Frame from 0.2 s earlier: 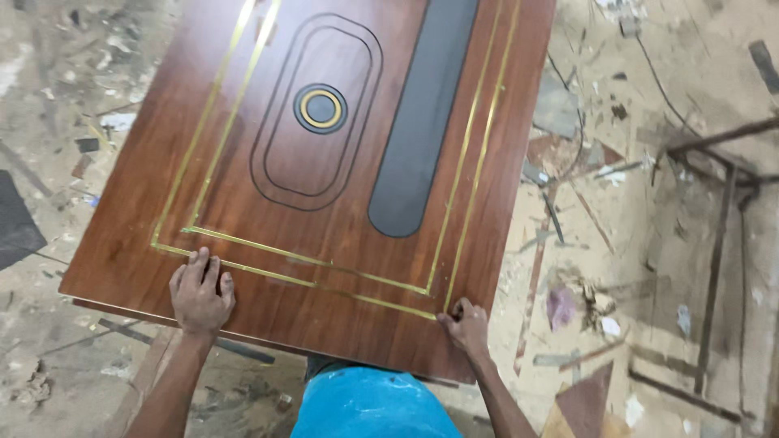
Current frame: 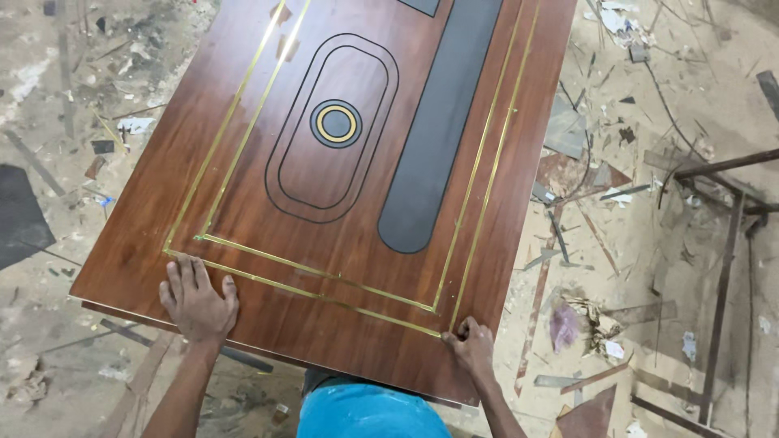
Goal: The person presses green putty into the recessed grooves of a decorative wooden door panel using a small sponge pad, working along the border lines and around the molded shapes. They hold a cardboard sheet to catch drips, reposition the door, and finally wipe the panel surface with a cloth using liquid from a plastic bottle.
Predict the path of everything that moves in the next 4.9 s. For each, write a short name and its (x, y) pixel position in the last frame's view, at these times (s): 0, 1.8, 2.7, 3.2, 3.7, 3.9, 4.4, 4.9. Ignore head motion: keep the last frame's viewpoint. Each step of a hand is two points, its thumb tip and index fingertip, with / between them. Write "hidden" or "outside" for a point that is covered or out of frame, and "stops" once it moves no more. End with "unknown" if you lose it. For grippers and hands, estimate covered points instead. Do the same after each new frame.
plastic bottle of amber liquid with white cap: hidden outside outside outside (515, 319) (485, 289) (489, 253) (493, 227)
dark gray cloth: hidden outside outside (494, 383) (492, 255) (482, 214) (475, 196) (496, 173)
left hand: (228, 280)/(195, 258) outside outside outside/(432, 421) (539, 347)/(501, 295) (513, 305)/(463, 281) (515, 255)/(468, 250) (518, 234)/(471, 227)
right hand: (447, 336)/(465, 337) outside outside (525, 388)/(499, 364) (506, 255)/(479, 254) (498, 208)/(468, 212) (486, 191)/(466, 192) (507, 142)/(480, 151)

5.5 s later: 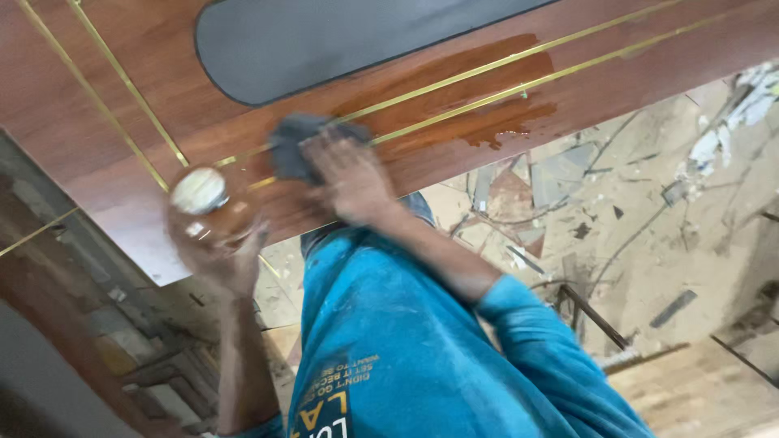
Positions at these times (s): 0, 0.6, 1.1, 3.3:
plastic bottle of amber liquid with white cap: (213, 219) (59, 232) (117, 232) hidden
dark gray cloth: (310, 146) (410, 90) (315, 143) (257, 194)
left hand: (256, 216)/(165, 207) (118, 208)/(35, 249) (174, 187)/(146, 188) unknown
right hand: (342, 175)/(341, 132) (387, 130)/(369, 93) (331, 161)/(303, 148) (281, 244)/(263, 199)

